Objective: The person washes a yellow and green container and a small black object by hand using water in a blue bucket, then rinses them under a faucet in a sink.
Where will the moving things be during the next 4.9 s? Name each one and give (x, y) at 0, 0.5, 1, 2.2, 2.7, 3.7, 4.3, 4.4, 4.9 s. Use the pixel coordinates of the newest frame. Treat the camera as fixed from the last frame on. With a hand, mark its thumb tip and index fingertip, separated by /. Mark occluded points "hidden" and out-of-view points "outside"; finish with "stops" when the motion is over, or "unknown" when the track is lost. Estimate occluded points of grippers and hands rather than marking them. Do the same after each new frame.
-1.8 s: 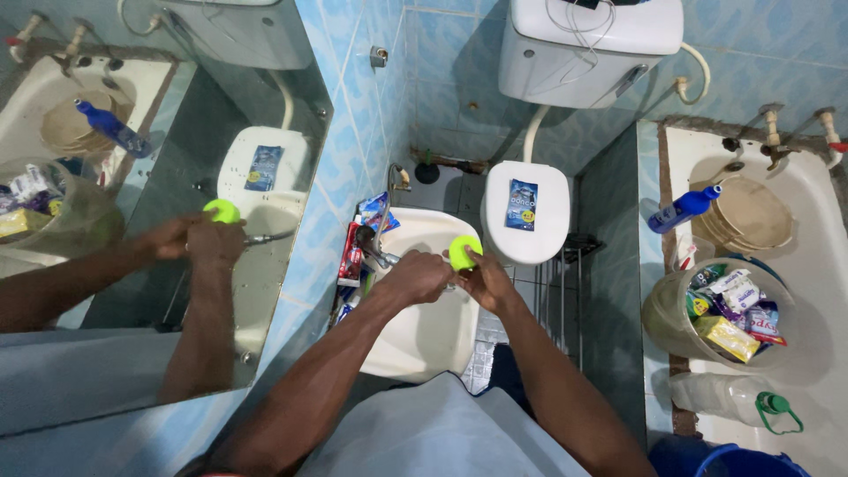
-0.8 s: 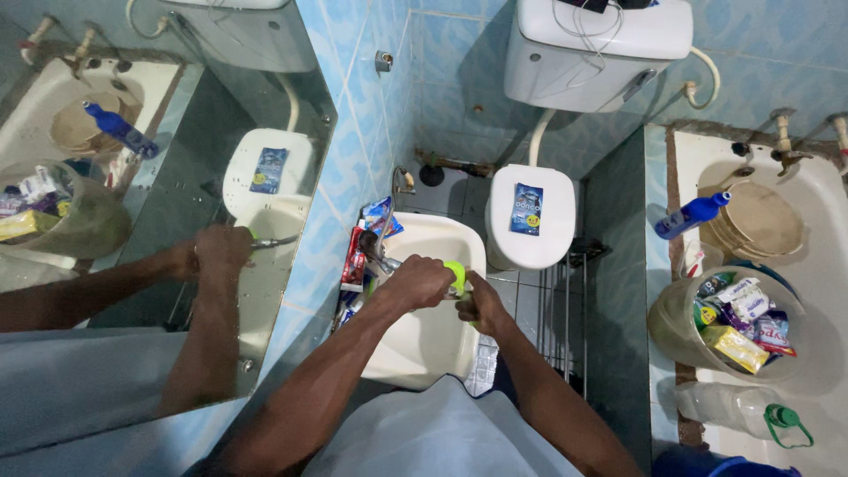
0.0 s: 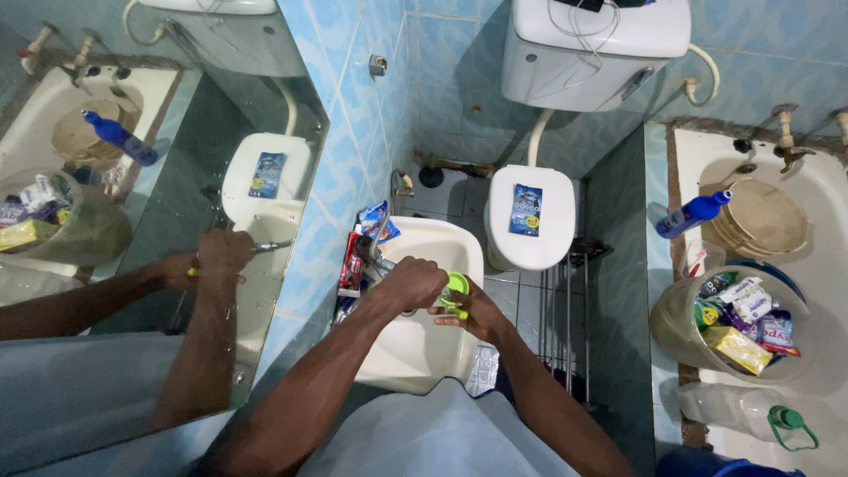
lime green bottle lid with strap: (454, 290) (450, 304) (447, 304) (458, 296) (481, 315) (474, 316) (451, 310) (454, 308) (543, 330)
metal hand sprayer with hose: (386, 268) (385, 268) (384, 266) (446, 287) (416, 268) (401, 278) stops
left hand: (428, 289)/(428, 288) (431, 296)/(429, 289) (426, 289)/(428, 288) (432, 297)/(437, 290) (437, 303)/(432, 304) (438, 309)/(433, 298) (459, 306)/(464, 302) (454, 300)/(476, 308) (566, 351)/(547, 330)
right hand: (452, 289)/(445, 279) (447, 296)/(443, 291) (456, 285)/(441, 288) (455, 289)/(454, 282) (471, 312)/(475, 303) (479, 325)/(475, 312) (489, 325)/(485, 319) (511, 334)/(507, 330) (586, 414)/(578, 408)

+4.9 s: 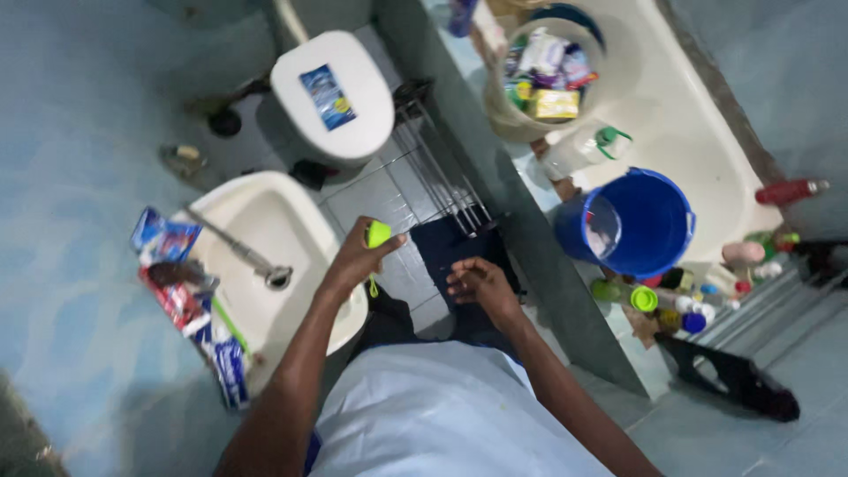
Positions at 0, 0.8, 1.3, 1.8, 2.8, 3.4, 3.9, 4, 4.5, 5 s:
lime green bottle lid with strap: (378, 236) (770, 315) (822, 356) (840, 339) (664, 183) (683, 195) (744, 157) (729, 162) hidden hidden
small black cloth: (776, 401) (776, 401) (776, 401) (793, 424) (634, 170) (636, 149) (729, 162) (691, 167) (647, 180) (626, 194)
left hand: (405, 240)/(384, 230) (778, 322)/(766, 313) (843, 365)/(825, 357) outside/(842, 335) (672, 144)/(683, 158) (703, 115)/(718, 133) (765, 187)/(761, 140) (741, 189)/(756, 138) (760, 189)/(771, 152) (751, 194)/(771, 161)
right hand: (462, 270)/(457, 268) (804, 398)/(794, 385) (844, 428)/(825, 420) outside (722, 169)/(732, 154) (747, 155)/(761, 132) outside (818, 159)/(841, 126) (794, 173)/(805, 138) (758, 192)/(760, 161)

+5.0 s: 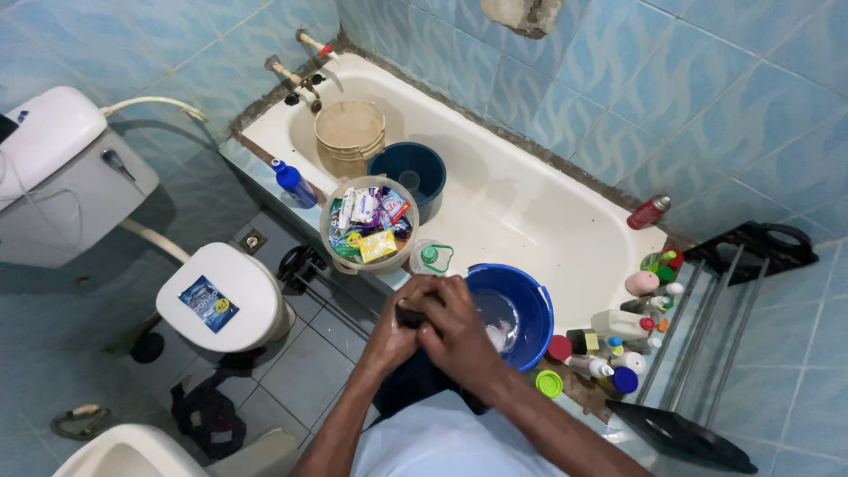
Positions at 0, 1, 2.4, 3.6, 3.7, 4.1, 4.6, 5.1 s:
lime green bottle lid with strap: hidden (432, 294) (410, 313) (401, 307) (408, 303) (408, 309) (418, 303) (407, 297)
small black cloth: (411, 315) (464, 288) (416, 300) (412, 287) (424, 284) (426, 286) (434, 292) (425, 287)
left hand: (443, 320)/(447, 285) (453, 318)/(442, 279) (396, 280)/(414, 280) (369, 268)/(414, 281) (373, 268)/(413, 277) (380, 267)/(408, 290) (410, 275)/(424, 281) (384, 277)/(403, 278)
right hand: (429, 327)/(412, 304) (443, 306)/(454, 275) (416, 314)/(411, 290) (413, 302)/(406, 280) (418, 293)/(413, 273) (422, 297)/(418, 278) (421, 311)/(419, 273) (425, 307)/(419, 276)

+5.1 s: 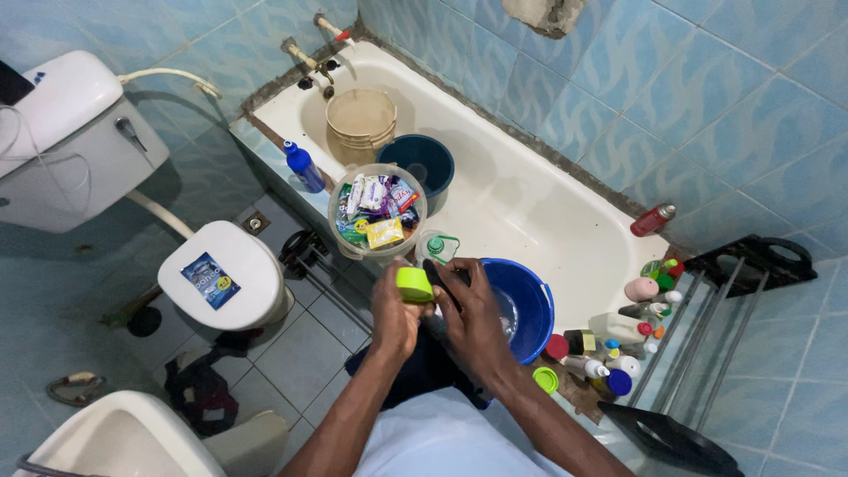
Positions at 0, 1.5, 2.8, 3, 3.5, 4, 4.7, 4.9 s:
lime green bottle lid with strap: (415, 284) (409, 277) (416, 279) (424, 293) (427, 292) (422, 290) (424, 297) (424, 300)
small black cloth: (436, 273) (452, 277) (417, 298) (439, 275) (440, 264) (452, 282) (446, 285) (422, 297)
left hand: (394, 262)/(412, 265) (411, 261)/(416, 255) (398, 264)/(424, 266) (407, 265)/(429, 264) (409, 264)/(428, 263) (423, 276)/(433, 275) (430, 314)/(422, 259) (432, 306)/(426, 254)
right hand: (435, 293)/(431, 262) (444, 287)/(446, 261) (429, 323)/(416, 293) (441, 302)/(431, 268) (444, 310)/(432, 263) (456, 301)/(448, 267) (449, 299)/(440, 275) (434, 325)/(417, 290)

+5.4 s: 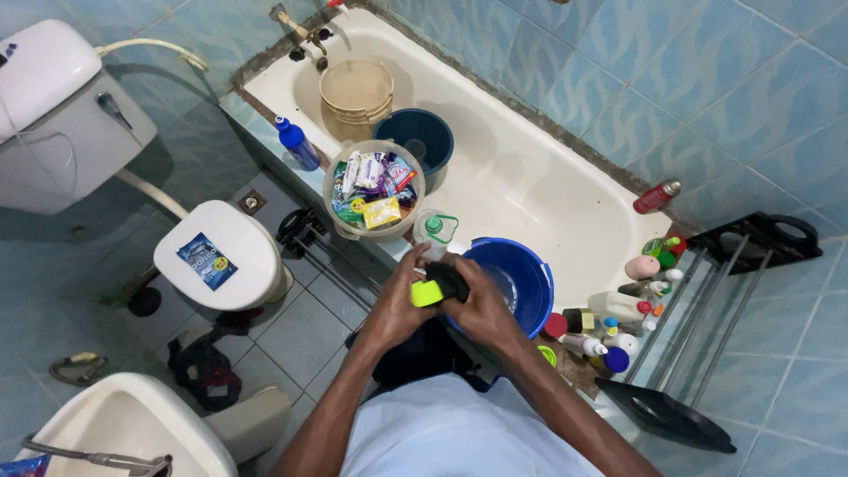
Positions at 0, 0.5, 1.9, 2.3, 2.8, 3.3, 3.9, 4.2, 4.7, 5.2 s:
lime green bottle lid with strap: (425, 293) (417, 266) (416, 303) (416, 286) (414, 279) (410, 280) (413, 288) (415, 289) (425, 290) (422, 294)
small black cloth: (448, 280) (425, 294) (420, 282) (433, 287) (424, 291) (428, 294) (426, 298) (452, 274) (444, 277) (438, 278)
left hand: (439, 308)/(425, 241) (400, 248)/(423, 247) (404, 248)/(420, 256) (407, 252)/(429, 261) (403, 255)/(418, 256) (396, 249)/(417, 256) (402, 256)/(423, 264) (398, 252)/(427, 275) (422, 253)/(414, 285) (421, 257)/(427, 268)
right hand: (446, 302)/(436, 265) (439, 323)/(421, 278) (430, 307)/(420, 273) (436, 287)/(437, 271) (428, 315)/(418, 287) (433, 309)/(418, 286) (432, 322)/(415, 302) (449, 290)/(442, 266) (441, 292)/(432, 269) (439, 297)/(428, 270)

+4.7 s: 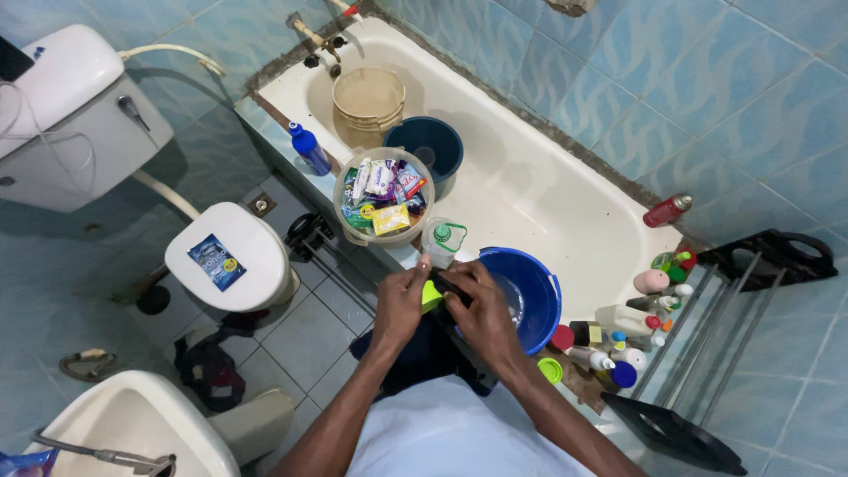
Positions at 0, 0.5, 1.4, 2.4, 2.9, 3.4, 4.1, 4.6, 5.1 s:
lime green bottle lid with strap: (429, 295) (427, 300) (424, 290) (413, 283) (405, 293) (404, 295) (401, 298) (408, 282) (405, 292)
small black cloth: (449, 284) (443, 284) (448, 277) (427, 300) (437, 291) (429, 292) (418, 292) (417, 299) (420, 299)
left hand: (427, 259)/(419, 291) (427, 262)/(432, 274) (404, 260)/(422, 275) (408, 265)/(420, 265) (391, 263)/(409, 268) (403, 260)/(423, 264) (398, 256)/(414, 264) (389, 251)/(422, 271) (396, 248)/(413, 269)
right hand: (446, 299)/(437, 275) (444, 304)/(433, 276) (453, 300)/(444, 265) (431, 325)/(420, 283) (433, 301)/(431, 277) (425, 306)/(411, 271) (430, 331)/(406, 286) (427, 332)/(410, 297) (430, 322)/(420, 297)

